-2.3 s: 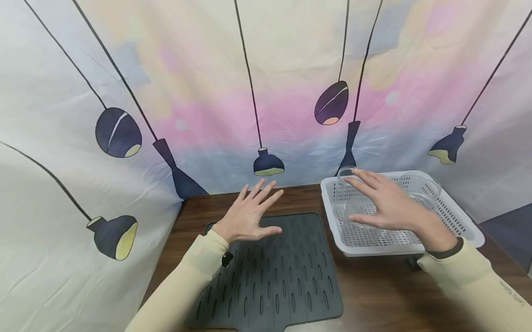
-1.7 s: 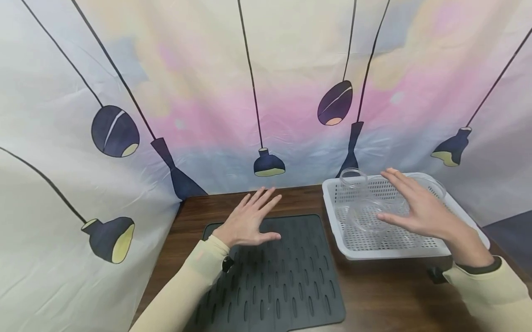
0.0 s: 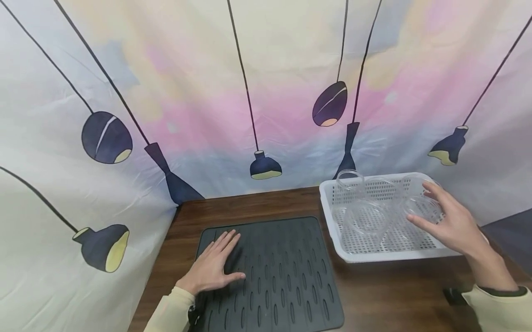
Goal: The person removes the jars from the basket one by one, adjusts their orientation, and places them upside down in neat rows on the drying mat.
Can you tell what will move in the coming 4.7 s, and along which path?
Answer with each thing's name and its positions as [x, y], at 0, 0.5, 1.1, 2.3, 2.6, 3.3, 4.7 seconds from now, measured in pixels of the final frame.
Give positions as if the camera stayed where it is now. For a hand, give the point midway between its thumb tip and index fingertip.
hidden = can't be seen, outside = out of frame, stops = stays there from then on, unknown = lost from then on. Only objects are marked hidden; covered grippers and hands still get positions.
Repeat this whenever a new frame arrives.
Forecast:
left hand: [236, 254] [227, 266] [220, 286] [219, 294] [220, 293] unknown
right hand: [410, 199] [411, 201] [414, 206] [404, 216] [404, 215] [406, 208] [412, 203]

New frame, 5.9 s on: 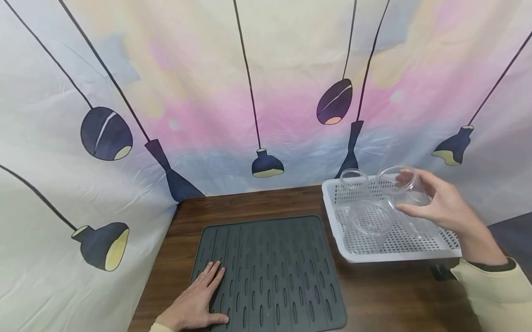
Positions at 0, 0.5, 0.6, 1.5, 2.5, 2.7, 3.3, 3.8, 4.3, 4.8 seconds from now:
tall clear plastic jar: [406, 198] [393, 196] [391, 195] [369, 188] [343, 189] [340, 190] [334, 192] [331, 192] [326, 195] [325, 198]
left hand: [221, 292] [221, 292] [221, 292] [220, 292] [221, 293] [223, 288] [239, 257] [257, 229] unknown
right hand: [393, 191] [379, 187] [375, 186] [352, 180] [324, 184] [320, 187] [313, 191] [309, 194] [304, 198] [303, 201]

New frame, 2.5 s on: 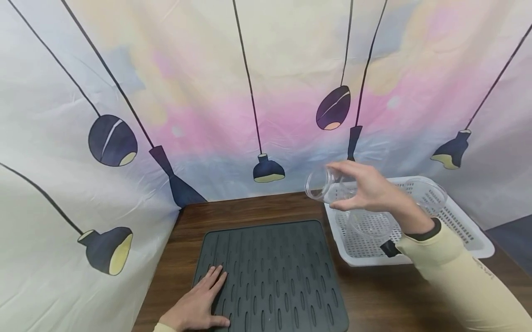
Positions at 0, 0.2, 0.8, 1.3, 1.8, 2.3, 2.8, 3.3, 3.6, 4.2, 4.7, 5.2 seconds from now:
tall clear plastic jar: [343, 192] [339, 193] [334, 194] [331, 195] [326, 198] [325, 201] [325, 205] [323, 206] [323, 207] [321, 206] [315, 202] [314, 200]
left hand: [223, 297] [225, 292] [241, 260] [258, 232] unknown
right hand: [324, 187] [320, 189] [313, 194] [309, 197] [305, 201] [303, 204] [303, 209] [303, 211] [303, 212] [300, 211] [303, 203] [316, 187]

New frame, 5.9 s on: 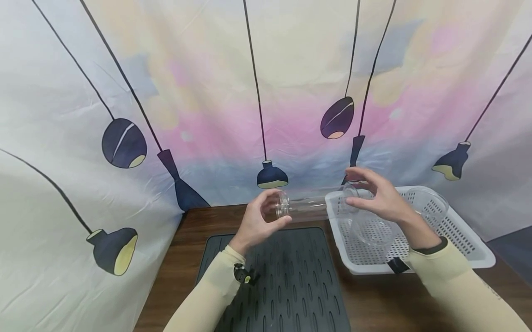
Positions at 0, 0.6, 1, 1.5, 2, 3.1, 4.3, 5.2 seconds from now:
tall clear plastic jar: [316, 202] [315, 201] [316, 202] [318, 199] [320, 191] [319, 189] [311, 198] [308, 212]
left hand: [280, 205] [279, 204] [280, 204] [280, 206] [275, 206] [242, 258] unknown
right hand: [340, 185] [340, 191] [340, 194] [341, 187] [344, 177] [324, 173] [304, 182] [297, 195]

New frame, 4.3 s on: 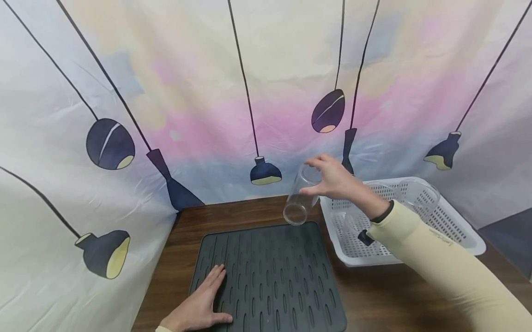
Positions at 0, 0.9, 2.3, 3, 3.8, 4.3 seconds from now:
tall clear plastic jar: [303, 194] [301, 208] [299, 215] stops
right hand: [296, 178] [289, 191] [284, 198] stops

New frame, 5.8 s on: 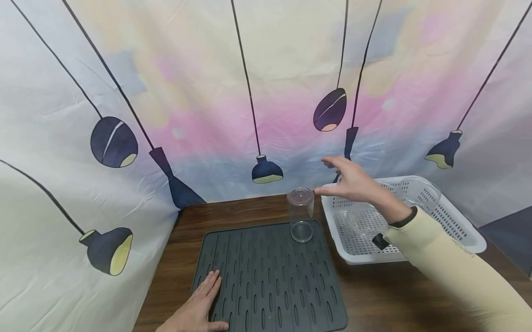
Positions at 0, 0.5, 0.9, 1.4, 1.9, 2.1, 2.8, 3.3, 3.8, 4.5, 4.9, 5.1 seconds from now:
right hand: [312, 175] [329, 177] [348, 182] [365, 194] [374, 206] [374, 211] [372, 222] [366, 224] [363, 225] [360, 226] [362, 222] [364, 220]

